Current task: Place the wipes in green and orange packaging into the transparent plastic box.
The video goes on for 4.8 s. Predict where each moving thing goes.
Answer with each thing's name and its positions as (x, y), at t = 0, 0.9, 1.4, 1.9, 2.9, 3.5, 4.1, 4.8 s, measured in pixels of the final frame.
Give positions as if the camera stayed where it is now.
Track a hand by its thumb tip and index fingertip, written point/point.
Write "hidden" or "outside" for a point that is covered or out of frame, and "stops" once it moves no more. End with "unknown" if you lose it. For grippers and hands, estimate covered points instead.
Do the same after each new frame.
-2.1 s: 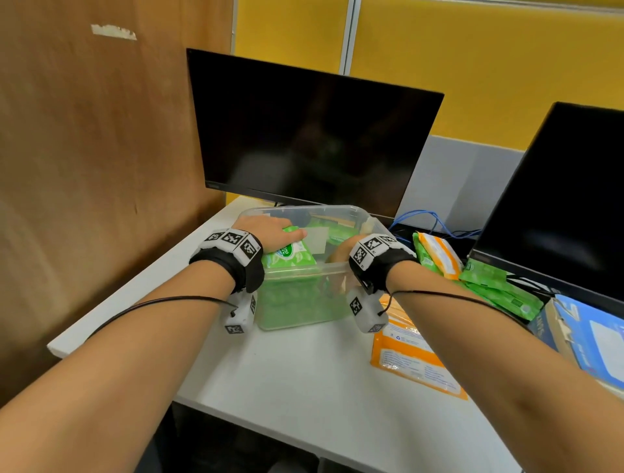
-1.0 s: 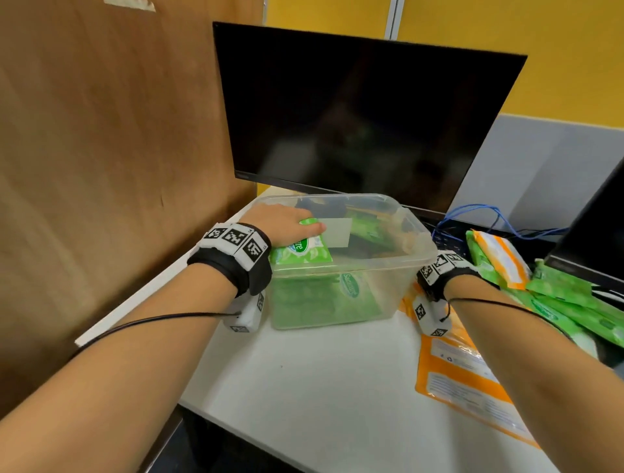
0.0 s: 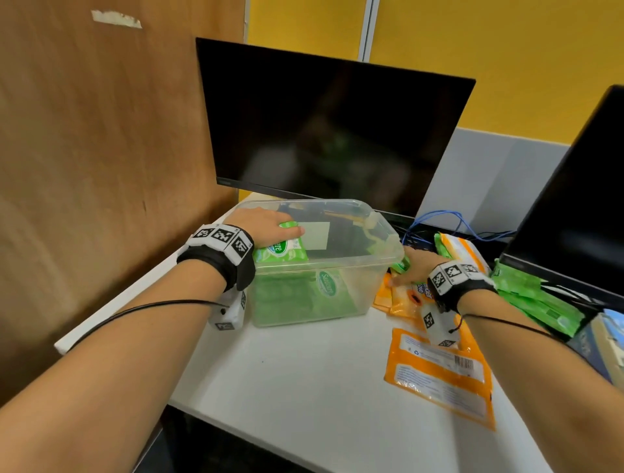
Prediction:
green wipes pack: (392, 258) (337, 251) (341, 282) (370, 294) (370, 294) (370, 294) hidden hidden
green wipes pack: (444, 249) (444, 249) (444, 249) (444, 249) (446, 247) (411, 224) (385, 272) (367, 294)
left hand: (302, 228)/(293, 219) (317, 244)/(300, 228) (320, 242)/(303, 233) (344, 242)/(329, 234) stops
right hand: (387, 281)/(397, 250) (343, 253)/(342, 234) (361, 281)/(358, 274) (465, 214)/(454, 218) (444, 256)/(449, 253) (452, 193)/(464, 192) (378, 250)/(381, 254) (394, 266)/(392, 255)

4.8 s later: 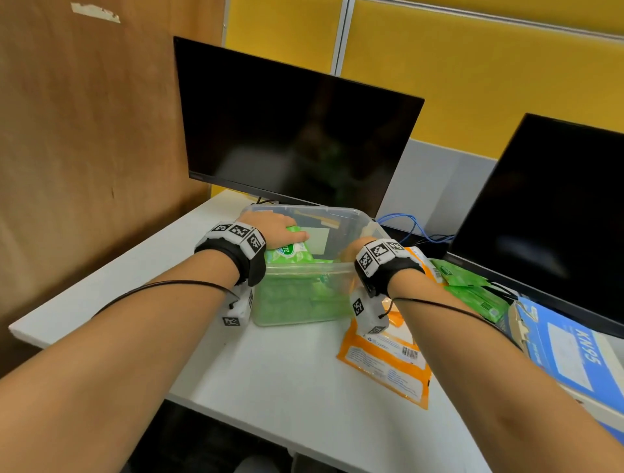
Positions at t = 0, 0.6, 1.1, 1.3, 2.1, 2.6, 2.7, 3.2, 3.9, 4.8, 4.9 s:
green wipes pack: hidden hidden hidden hidden (422, 268) (402, 201) (366, 217) (325, 269) (334, 267) stops
green wipes pack: (458, 274) (458, 274) (458, 274) (458, 274) (458, 274) (458, 274) (458, 274) (458, 274) hidden (434, 282) (427, 281)
green wipes pack: (483, 301) (483, 301) (483, 301) (483, 301) (483, 301) (483, 301) (483, 301) (483, 301) hidden (431, 298) (430, 300)
right hand: (351, 259)/(350, 250) (334, 236)/(335, 240) (418, 275)/(428, 268) (427, 286)/(428, 277) (433, 271)/(431, 272) (431, 166)/(428, 168) (393, 181)/(393, 182) (330, 271)/(325, 253) (425, 274)/(430, 276) (422, 278)/(441, 287) (408, 282)/(432, 282)

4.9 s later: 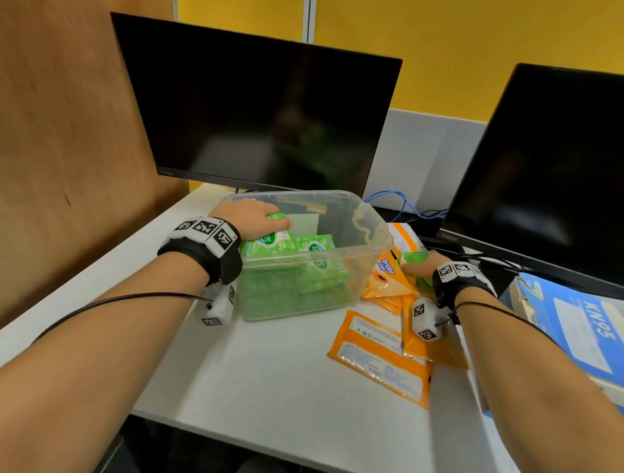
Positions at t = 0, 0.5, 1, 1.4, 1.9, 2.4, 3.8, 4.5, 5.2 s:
green wipes pack: (418, 265) (415, 266) (354, 165) (290, 192) (281, 193) (261, 188) (283, 241) (277, 244) (267, 250)
green wipes pack: (425, 282) (425, 280) (371, 203) (319, 214) (317, 217) (332, 220) (319, 239) (317, 243) (320, 208)
left hand: (291, 219)/(278, 216) (291, 219)/(278, 214) (290, 185)/(282, 198) (296, 194)/(286, 209) (281, 196)/(283, 198) (246, 182)/(257, 191) (308, 241)/(300, 229) (281, 208)/(269, 207) (279, 200)/(270, 191)
right hand: (402, 264)/(427, 262) (415, 285)/(428, 273) (364, 163)/(346, 169) (303, 181)/(282, 196) (302, 179)/(280, 196) (336, 189)/(345, 207) (307, 248)/(332, 223) (301, 210)/(317, 232) (332, 204)/(334, 175)

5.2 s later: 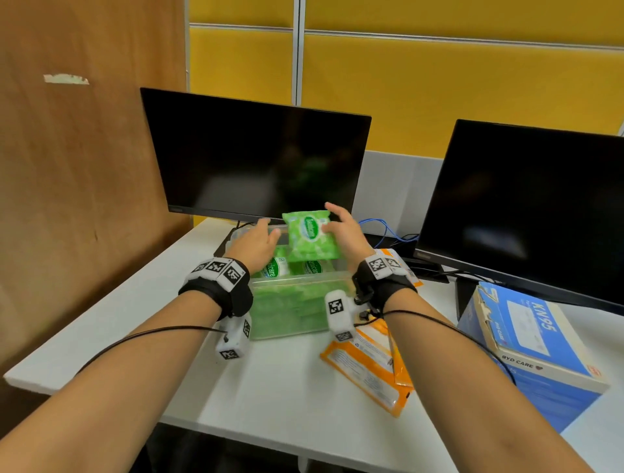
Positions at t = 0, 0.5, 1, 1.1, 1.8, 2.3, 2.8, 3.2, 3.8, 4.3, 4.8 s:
green wipes pack: (311, 234) (306, 258) (316, 263) (316, 263) (316, 263) (316, 263) (316, 263) (316, 263) hidden hidden hidden
orange wipes pack: (401, 366) (401, 366) (401, 366) (413, 352) (416, 253) (270, 240) (285, 258) (258, 247) (259, 253) (244, 255) (244, 255)
orange wipes pack: hidden hidden (382, 300) (382, 300) (382, 300) (374, 299) (384, 261) (335, 227) (315, 252) (300, 252) (300, 252)
orange wipes pack: (366, 370) (366, 370) (366, 370) (366, 370) (366, 370) (366, 370) (366, 370) (366, 370) (366, 370) (366, 370) (374, 379)
bunch of orange wipes packs: hidden hidden (389, 320) (389, 320) (389, 320) (389, 320) (389, 320) (389, 320) (389, 320) (389, 320) (372, 304)
left hand: (277, 229)/(269, 222) (306, 273)/(301, 249) (308, 241)/(310, 241) (342, 250)/(351, 249) (391, 248)/(390, 252) (272, 237)/(247, 224) (295, 260)/(291, 244) (289, 251)/(288, 254) (306, 263)/(309, 245) (308, 255)/(307, 252) (372, 389)/(382, 342)
right hand: (321, 231)/(322, 207) (309, 258)/(320, 242) (396, 265)/(396, 259) (409, 304)/(415, 303) (404, 240)/(429, 237) (371, 272)/(379, 273) (382, 265)/(391, 263) (338, 223)/(353, 202) (318, 264)/(313, 247) (332, 248)/(326, 237) (388, 306)/(402, 292)

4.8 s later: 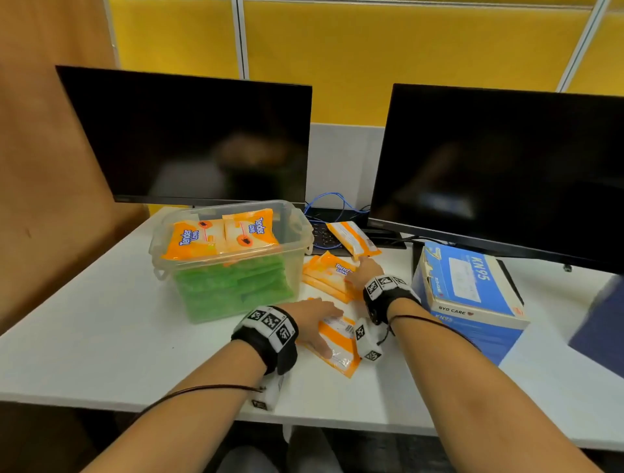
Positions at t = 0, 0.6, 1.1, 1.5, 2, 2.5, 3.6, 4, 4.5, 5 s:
orange wipes pack: (333, 344) (324, 343) (319, 285) (326, 282) (322, 291) (321, 249) hidden hidden (280, 284) (280, 284)
bunch of orange wipes packs: (330, 275) (332, 280) (374, 255) (348, 276) (340, 286) (338, 243) (273, 248) (276, 241) (291, 282) (291, 282)
orange wipes pack: (353, 239) (353, 239) (353, 239) (353, 239) (353, 239) hidden hidden hidden (336, 229) (339, 230)
left hand: (329, 353)/(339, 310) (306, 372)/(323, 318) (307, 291)/(306, 291) (344, 287)/(344, 271) (329, 284)/(326, 269) (331, 241)/(334, 236) (252, 239)/(252, 220) (253, 237)/(253, 220) (258, 236)/(256, 218) (259, 236)/(257, 217)
right hand: (346, 276)/(359, 261) (332, 284)/(345, 282) (370, 255)/(378, 242) (346, 279)/(349, 258) (347, 291)/(347, 279) (351, 261)/(359, 242) (277, 234)/(278, 211) (279, 240)/(282, 236) (337, 243)/(352, 234) (336, 254)/(360, 242)

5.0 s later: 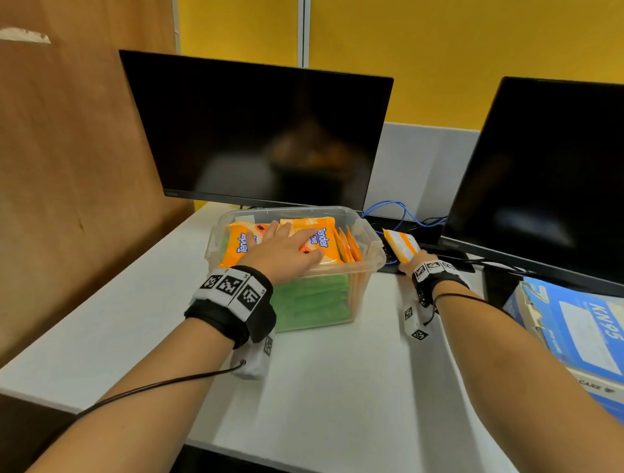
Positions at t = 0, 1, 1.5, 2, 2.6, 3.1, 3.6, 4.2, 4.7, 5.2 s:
transparent plastic box: (297, 270) (306, 318) (306, 314) (306, 314) (306, 314) (306, 314) (310, 312) (317, 299) (328, 300) (341, 302)
orange wipes pack: (401, 246) (414, 179) (337, 217) (325, 243) (328, 264) hidden hidden hidden hidden hidden
blue KN95 mask box: (575, 346) (575, 346) (575, 346) (575, 346) (575, 346) (575, 346) (575, 346) (575, 346) (552, 368) (533, 362)
left hand: (319, 250)/(316, 227) (326, 304)/(320, 328) (328, 275)/(322, 247) (332, 279)/(318, 256) (332, 273)/(310, 242) (332, 273)/(312, 243) (249, 243)/(245, 221) (257, 243)/(249, 256) unknown
right hand: (392, 271)/(420, 260) (433, 179)/(440, 208) (358, 215)/(364, 233) (349, 243)/(361, 253) (327, 257)/(324, 263) (309, 250)/(306, 247) (392, 280)/(388, 260) (494, 259)/(509, 273) (589, 316)/(588, 309) (583, 322)/(590, 304)

